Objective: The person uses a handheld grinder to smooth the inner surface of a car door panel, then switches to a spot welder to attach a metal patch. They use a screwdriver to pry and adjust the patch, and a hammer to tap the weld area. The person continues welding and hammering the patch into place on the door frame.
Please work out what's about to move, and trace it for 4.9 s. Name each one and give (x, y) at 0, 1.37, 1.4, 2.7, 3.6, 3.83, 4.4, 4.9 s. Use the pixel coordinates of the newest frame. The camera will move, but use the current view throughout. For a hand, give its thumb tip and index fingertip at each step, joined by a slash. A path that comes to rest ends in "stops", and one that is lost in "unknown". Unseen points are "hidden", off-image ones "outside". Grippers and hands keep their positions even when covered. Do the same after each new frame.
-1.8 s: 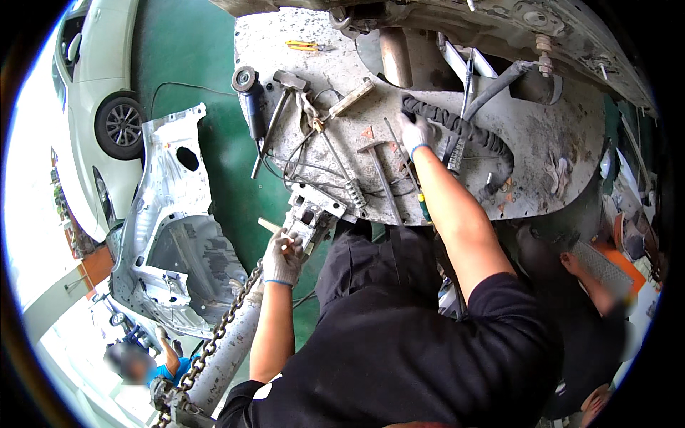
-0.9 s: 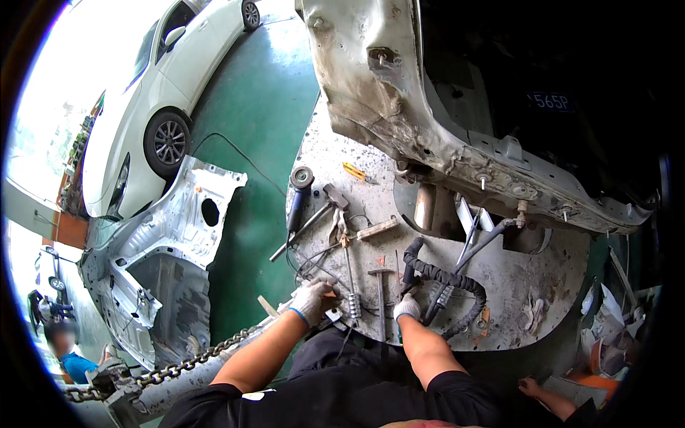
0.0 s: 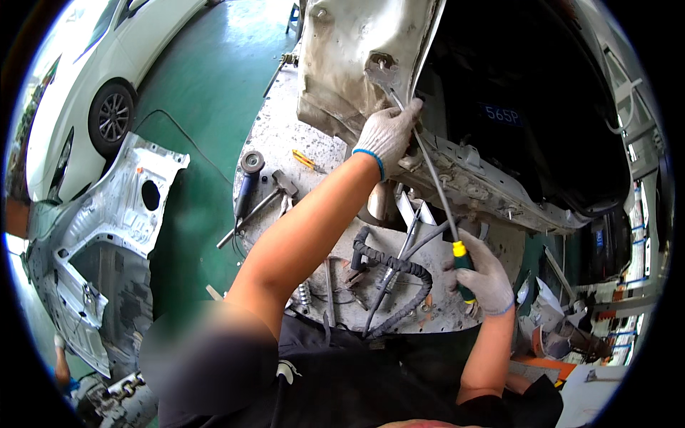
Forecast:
long screwdriver with green and yellow handle: (451, 221) (490, 167) (490, 167) (500, 152) (489, 156) (484, 167) (467, 169) (468, 173)
triangular copper pull tab: hidden (394, 111) (396, 113) (398, 113) (401, 113) (406, 118) (398, 113) (396, 114)
left hand: (419, 104)/(413, 134) (391, 71)/(399, 106) (393, 71)/(399, 107) (402, 72)/(399, 106) (402, 75)/(403, 113) (406, 78)/(406, 116) (403, 78)/(405, 110) (397, 75)/(402, 107)
right hand: (459, 272)/(454, 239) (521, 212)/(513, 188) (522, 213)/(514, 190) (544, 190)/(535, 169) (536, 196)/(530, 176) (522, 220)/(525, 197) (501, 218)/(504, 202) (496, 216)/(501, 201)

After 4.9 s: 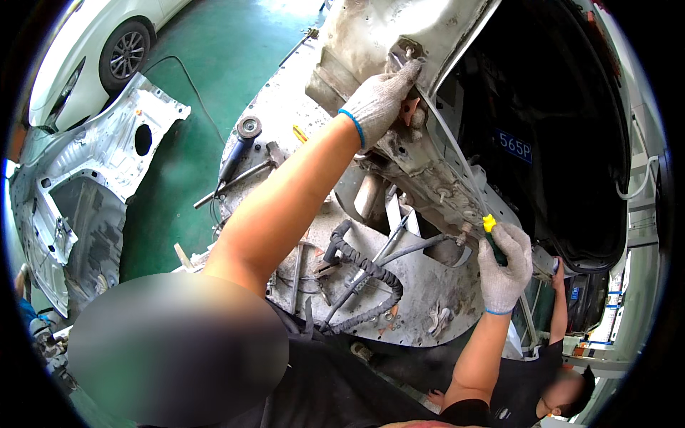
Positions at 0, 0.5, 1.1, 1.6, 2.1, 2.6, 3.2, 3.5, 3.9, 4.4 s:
long screwdriver with green and yellow handle: (477, 195) (477, 197) (469, 202) (466, 206) (460, 207) (454, 207) (458, 205) (488, 206) (520, 193) (533, 168)
right hand: (488, 247)/(498, 233) (487, 252)/(497, 239) (474, 252)/(485, 240) (469, 251)/(480, 239) (463, 250)/(474, 240) (458, 253)/(467, 242) (466, 260)/(475, 244) (507, 264)/(509, 241) (551, 244)/(546, 223) (569, 215)/(562, 196)

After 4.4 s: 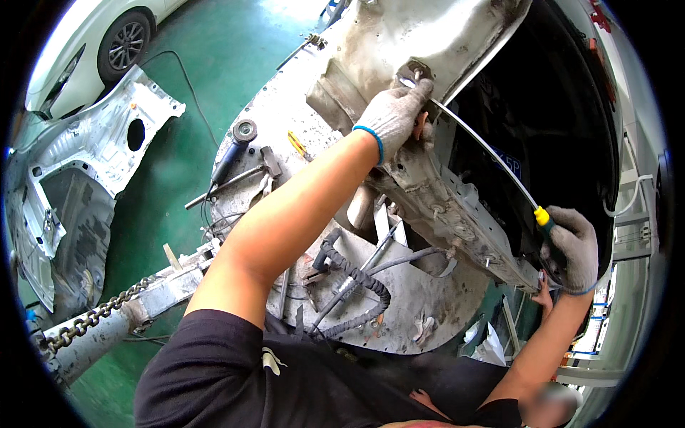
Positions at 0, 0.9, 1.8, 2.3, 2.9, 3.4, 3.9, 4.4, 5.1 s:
long screwdriver with green and yellow handle: (524, 190) (529, 190) (498, 181) (479, 217) (464, 218) (466, 223) (456, 236) (341, 315) (287, 271)
triangular copper pull tab: (420, 124) (419, 122) (410, 121) (419, 130) (417, 132) (415, 135) hidden hidden (223, 326)
left hand: (429, 82)/(424, 116) (429, 80)/(424, 111) (424, 81)/(418, 113) (433, 95)/(425, 127) (430, 96)/(427, 123) (427, 93)/(421, 123) (390, 90)/(387, 111) (382, 70)/(368, 65) (232, 310)/(236, 318)
right hand: (556, 234)/(550, 215) (561, 226)/(553, 207) (536, 223)/(529, 207) (487, 271)/(498, 255) (469, 267)/(479, 256) (469, 265)/(479, 255) (450, 285)/(462, 271) (339, 354)/(344, 344) (285, 291)/(292, 285)

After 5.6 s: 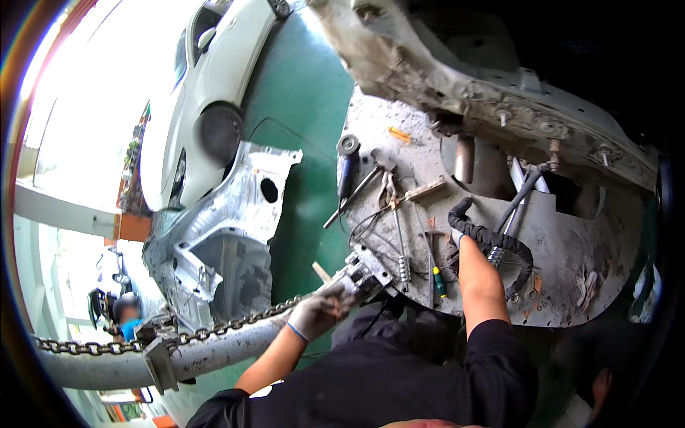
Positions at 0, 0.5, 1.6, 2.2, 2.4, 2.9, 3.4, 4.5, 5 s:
black spot welding gun: (458, 220) (441, 225) (305, 186) (359, 81) (361, 68) (378, 61) (382, 68) (363, 65) (383, 60)
triangular copper pull tab: (334, 307) (316, 231) (327, 125) (387, 33) (388, 30) (389, 27) (390, 28) (395, 36) (407, 29)
triangular copper pull tab: hidden (319, 253) (331, 163) hidden hidden hidden hidden hidden hidden
left hand: (332, 304)/(343, 285) (316, 235)/(332, 209) (331, 134)/(341, 129) (388, 42)/(404, 39) (394, 39)/(404, 38) (394, 38)/(406, 34) (393, 39)/(408, 34) (400, 45)/(415, 45) (414, 46)/(424, 43)
right hand: (451, 222)/(455, 224) (449, 247)/(450, 244) (391, 241)/(407, 219) (421, 144)/(438, 112) (419, 128)/(437, 97) (427, 128)/(447, 97) (431, 136)/(451, 103) (430, 144)/(448, 119) (442, 138)/(462, 113)

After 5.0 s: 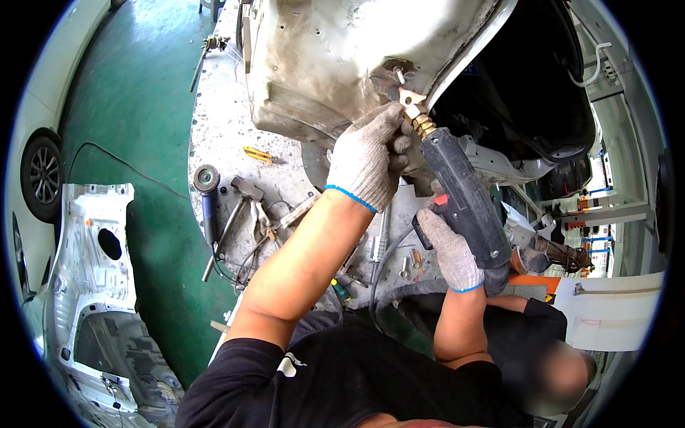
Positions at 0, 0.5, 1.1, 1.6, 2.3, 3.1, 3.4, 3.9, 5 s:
black spot welding gun: (462, 193) (460, 193) (454, 196) (452, 189) (421, 237) (388, 238) (417, 213) (434, 195) (442, 189)
triangular copper pull tab: hidden hidden hidden hidden (334, 206) (340, 188) (376, 131) (402, 100) (403, 98)
left hand: (395, 110)/(405, 109) (396, 112)/(407, 107) (394, 111)/(406, 108) (392, 109)/(400, 108) (329, 175)/(333, 157) (325, 166)/(331, 180) (358, 124)/(367, 129) (379, 109)/(388, 95) (383, 105)/(390, 96)
right hand: (421, 217)/(436, 193) (418, 215)/(432, 194) (415, 220)/(429, 194) (415, 212)/(427, 189) (395, 266)/(402, 247) (371, 265)/(378, 248) (392, 239)/(403, 218) (400, 217)/(410, 194) (409, 216)/(417, 194)

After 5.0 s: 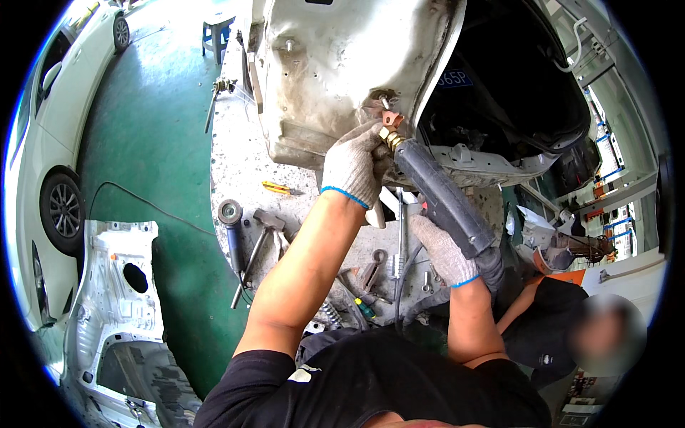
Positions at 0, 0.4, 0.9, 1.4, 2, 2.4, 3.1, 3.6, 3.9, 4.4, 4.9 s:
black spot welding gun: (440, 194) (439, 191) (441, 254) (411, 272) (415, 287) (423, 330) (446, 336) (448, 331) (451, 337) (467, 304) (507, 233)
grey ground cable with copper clamp: (464, 208) (464, 208) (464, 208) (464, 208) (464, 208) (464, 208) (464, 265) (476, 258) (493, 240) (524, 221) (518, 197)
left hand: (379, 129)/(384, 120) (376, 128)/(383, 118) (283, 309)/(281, 300) (265, 329)/(265, 332) (347, 282)/(345, 275) (365, 219)/(370, 239) (373, 247)/(375, 253) (377, 229)/(380, 235) (416, 217)/(419, 221) (491, 224)/(480, 223) (481, 197)/(477, 202)
right hand: (414, 222)/(419, 201) (412, 217)/(415, 194) (426, 278)/(430, 260) (401, 283)/(399, 282) (407, 301)/(401, 292) (420, 351)/(414, 334) (451, 360)/(435, 340) (450, 356)/(436, 335) (448, 360)/(437, 338) (449, 318)/(448, 296) (493, 240)/(496, 234)

